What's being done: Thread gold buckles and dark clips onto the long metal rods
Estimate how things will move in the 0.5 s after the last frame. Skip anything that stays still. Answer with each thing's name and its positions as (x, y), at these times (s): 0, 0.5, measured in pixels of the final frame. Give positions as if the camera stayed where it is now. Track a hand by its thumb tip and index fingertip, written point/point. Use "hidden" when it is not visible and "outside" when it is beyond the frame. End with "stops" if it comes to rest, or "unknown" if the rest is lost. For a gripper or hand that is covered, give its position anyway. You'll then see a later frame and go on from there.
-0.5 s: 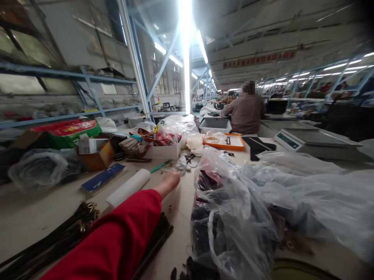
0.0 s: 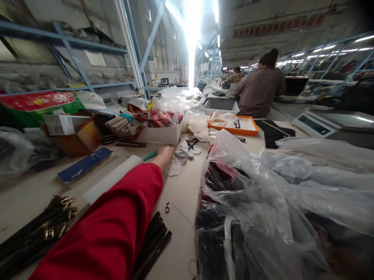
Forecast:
left hand: (174, 154)/(172, 152) (192, 197)/(200, 190)

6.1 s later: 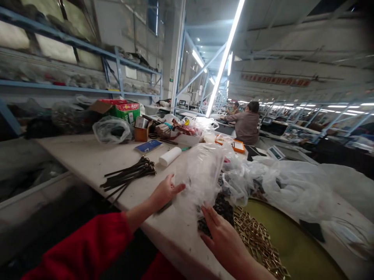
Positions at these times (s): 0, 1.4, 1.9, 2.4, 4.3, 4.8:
small clear plastic bag: (200, 177) (211, 202) (204, 204) (209, 208) (209, 139) (212, 150)
left hand: (186, 185)/(178, 177) (195, 199)/(197, 200) (197, 199)/(198, 198) (207, 198)/(208, 199) (204, 139)/(202, 138) (194, 168)/(190, 170)

